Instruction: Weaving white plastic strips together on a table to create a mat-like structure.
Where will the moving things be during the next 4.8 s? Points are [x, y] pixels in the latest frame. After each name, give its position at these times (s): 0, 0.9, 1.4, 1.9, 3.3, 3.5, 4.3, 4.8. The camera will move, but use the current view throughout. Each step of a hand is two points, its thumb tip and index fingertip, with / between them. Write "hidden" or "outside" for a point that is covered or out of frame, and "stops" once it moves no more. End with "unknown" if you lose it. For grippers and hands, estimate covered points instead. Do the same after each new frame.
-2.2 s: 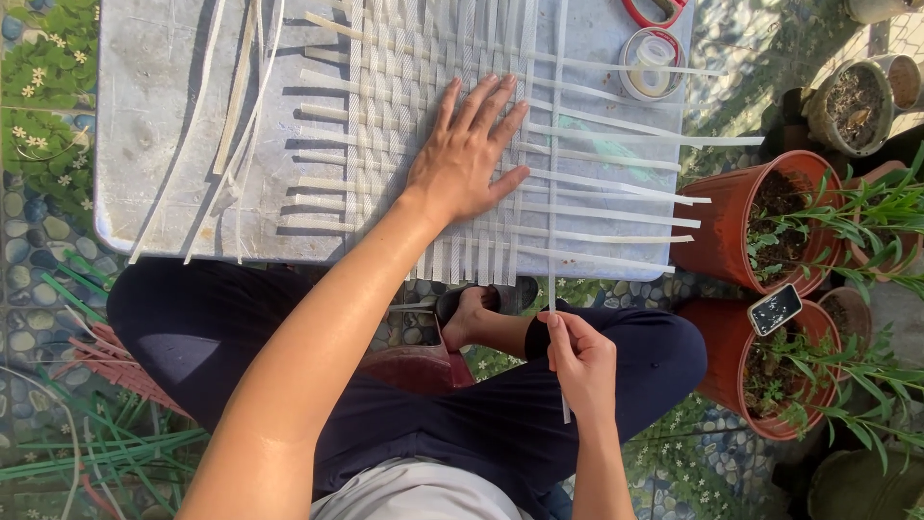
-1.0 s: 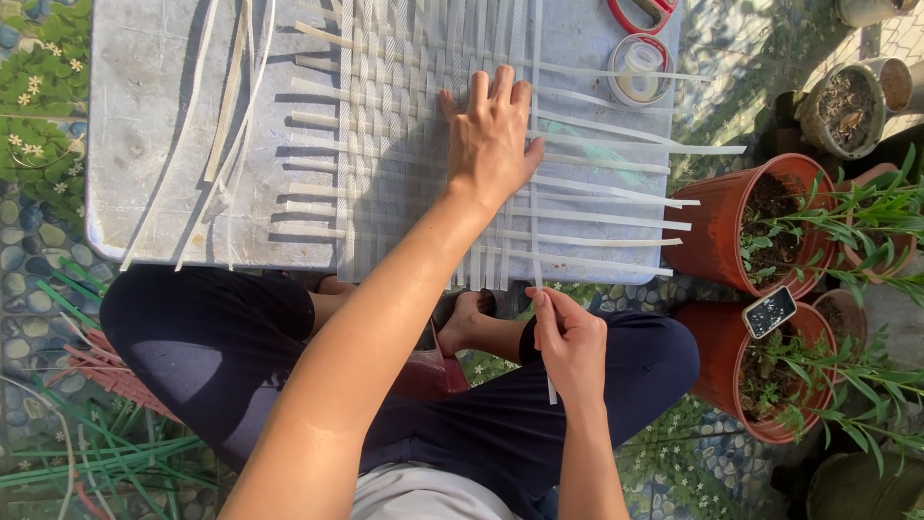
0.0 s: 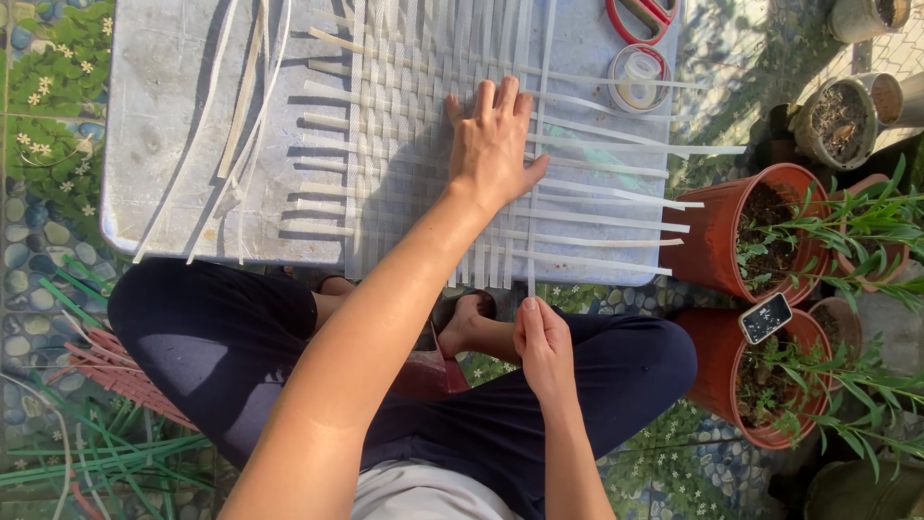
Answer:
long white plastic weaving strip: [537, 166] [529, 181] [532, 181] [531, 152] [525, 153] stops
left hand: [551, 160]/[525, 98] [533, 143]/[523, 107] [546, 160]/[523, 106] [546, 160]/[518, 100] [536, 149]/[516, 107] [533, 149]/[516, 108] [532, 152]/[512, 107] [523, 151]/[512, 108]
right hand: [528, 299]/[526, 343] [533, 302]/[528, 340] [540, 311]/[520, 335] [531, 284]/[517, 315] [525, 285]/[508, 315] [521, 285]/[509, 317] [516, 299]/[509, 335] [516, 300]/[506, 334]

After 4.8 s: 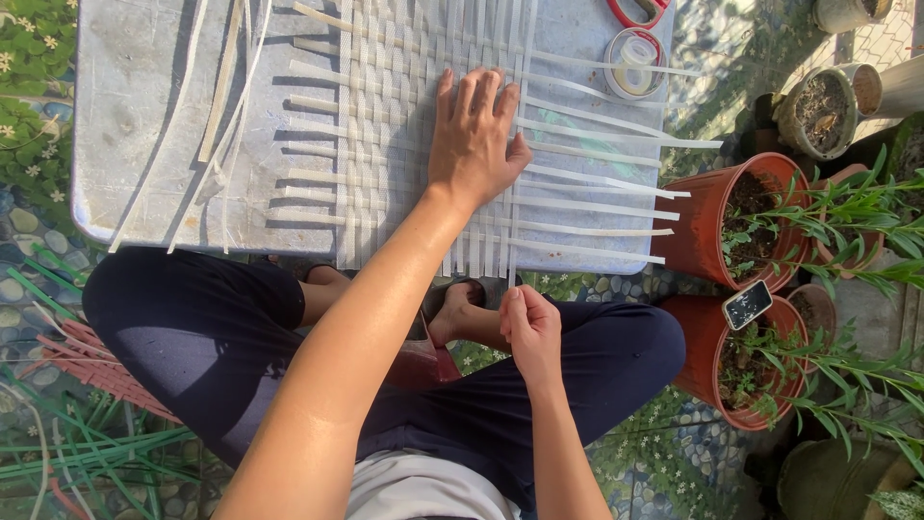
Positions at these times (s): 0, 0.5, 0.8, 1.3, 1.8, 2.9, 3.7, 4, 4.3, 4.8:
right hand: [513, 288]/[503, 322] [506, 279]/[490, 284] [501, 268]/[494, 280] [499, 269]/[494, 282] [499, 274]/[494, 285] [512, 282]/[505, 294] [512, 275]/[506, 289] stops

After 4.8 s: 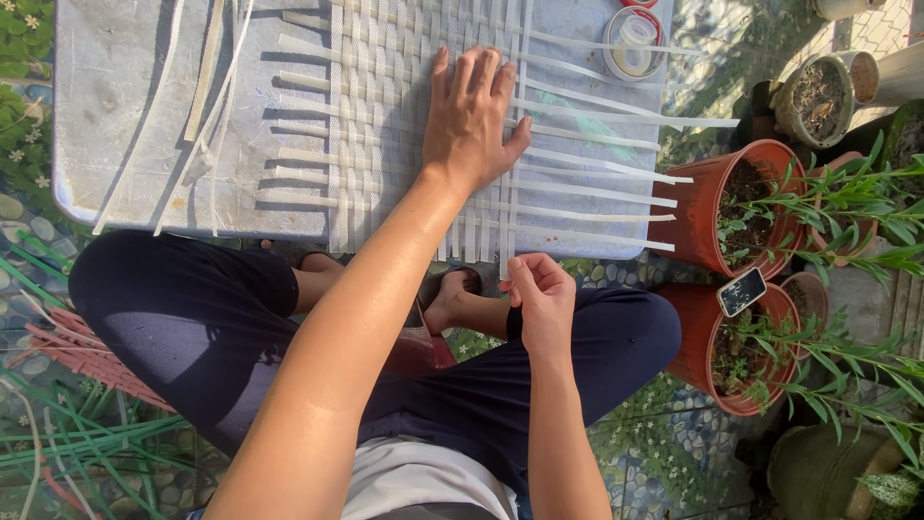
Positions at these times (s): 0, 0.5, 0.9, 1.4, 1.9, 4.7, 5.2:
long white plastic weaving strip: [518, 124] [519, 135] [518, 144] [516, 149] [515, 133] [521, 153] [524, 145]
left hand: [532, 118]/[508, 67] [526, 96]/[505, 72] [526, 108]/[506, 71] [520, 104]/[503, 71] [524, 115]/[504, 74] unknown
right hand: [514, 258]/[508, 273] [514, 257]/[508, 271] [515, 256]/[509, 271] [516, 256]/[506, 274] [513, 248]/[503, 257] [519, 249]/[525, 235] [522, 247]/[526, 235]

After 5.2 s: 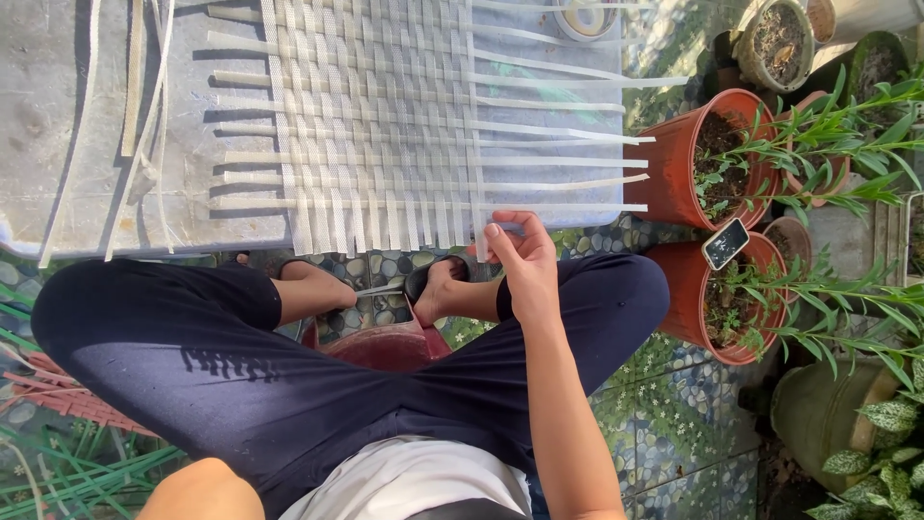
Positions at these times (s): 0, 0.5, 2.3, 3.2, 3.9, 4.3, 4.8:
right hand: [489, 227]/[492, 214] [490, 224]/[493, 214] [488, 223]/[490, 214] [486, 224]/[486, 218] [486, 232]/[486, 218] [477, 236]/[478, 230] [475, 234]/[470, 241]

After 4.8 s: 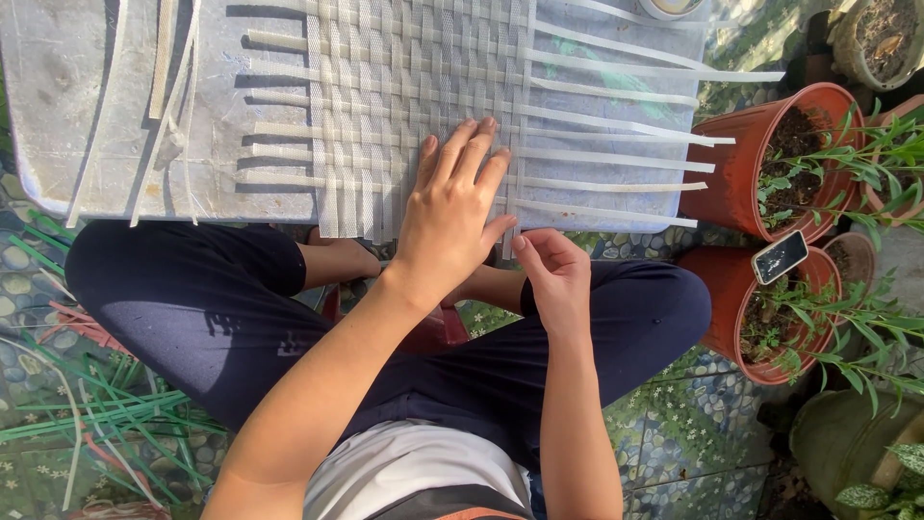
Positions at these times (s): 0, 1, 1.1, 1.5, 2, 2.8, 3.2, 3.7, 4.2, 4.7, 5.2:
long white plastic weaving strip: [524, 123] [524, 120] [525, 123] [524, 130] [524, 128] [524, 125] [524, 136] stops
left hand: [509, 222]/[503, 157] [509, 222]/[503, 156] [509, 219]/[504, 156] [497, 201]/[506, 158] [495, 199]/[506, 159] [496, 199]/[507, 158] [491, 193]/[508, 151] [490, 193]/[506, 151] [490, 193]/[507, 153] [440, 184]/[491, 153] [453, 177]/[490, 152]
right hand: [518, 235]/[512, 242] [515, 237]/[509, 246] [518, 239]/[508, 245] [503, 262]/[478, 252] [497, 242]/[497, 249] [498, 244]/[500, 264] [498, 248]/[499, 271] [497, 255]/[501, 273] [495, 261]/[498, 279] [562, 255]/[564, 244] [533, 199]/[521, 182]

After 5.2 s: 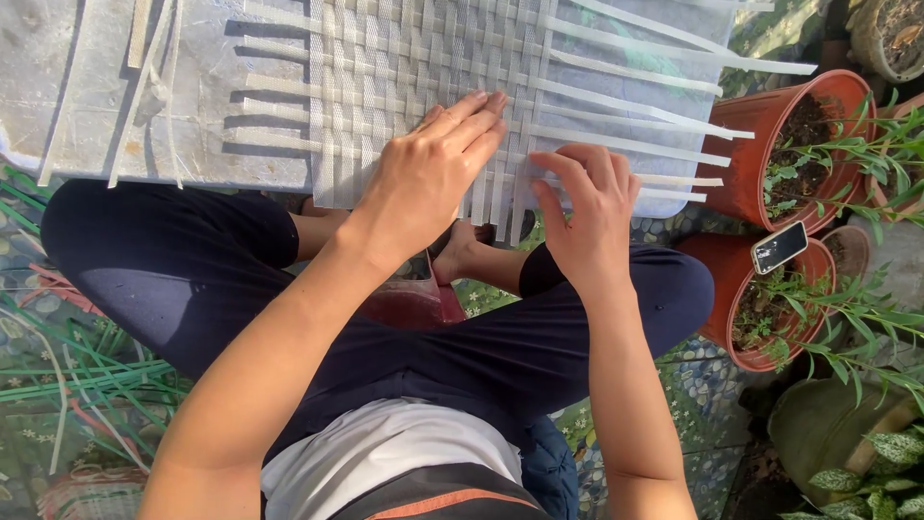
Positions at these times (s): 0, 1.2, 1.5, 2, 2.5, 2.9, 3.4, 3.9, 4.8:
long white plastic weaving strip: [537, 113] [538, 95] [542, 67] [544, 64] [540, 90] stops
left hand: [461, 152]/[501, 127] [502, 168]/[505, 131] [502, 166]/[504, 128] [504, 165]/[505, 127] [501, 193]/[507, 161] [488, 214]/[496, 193] [494, 206]/[502, 201] [491, 214]/[495, 230] [489, 223]/[486, 243]
right hand: [545, 179]/[533, 160] [501, 218]/[494, 230] [500, 220]/[494, 233] [502, 221]/[501, 241] [552, 169]/[551, 134] [522, 166]/[518, 120] [526, 162]/[518, 112] stops

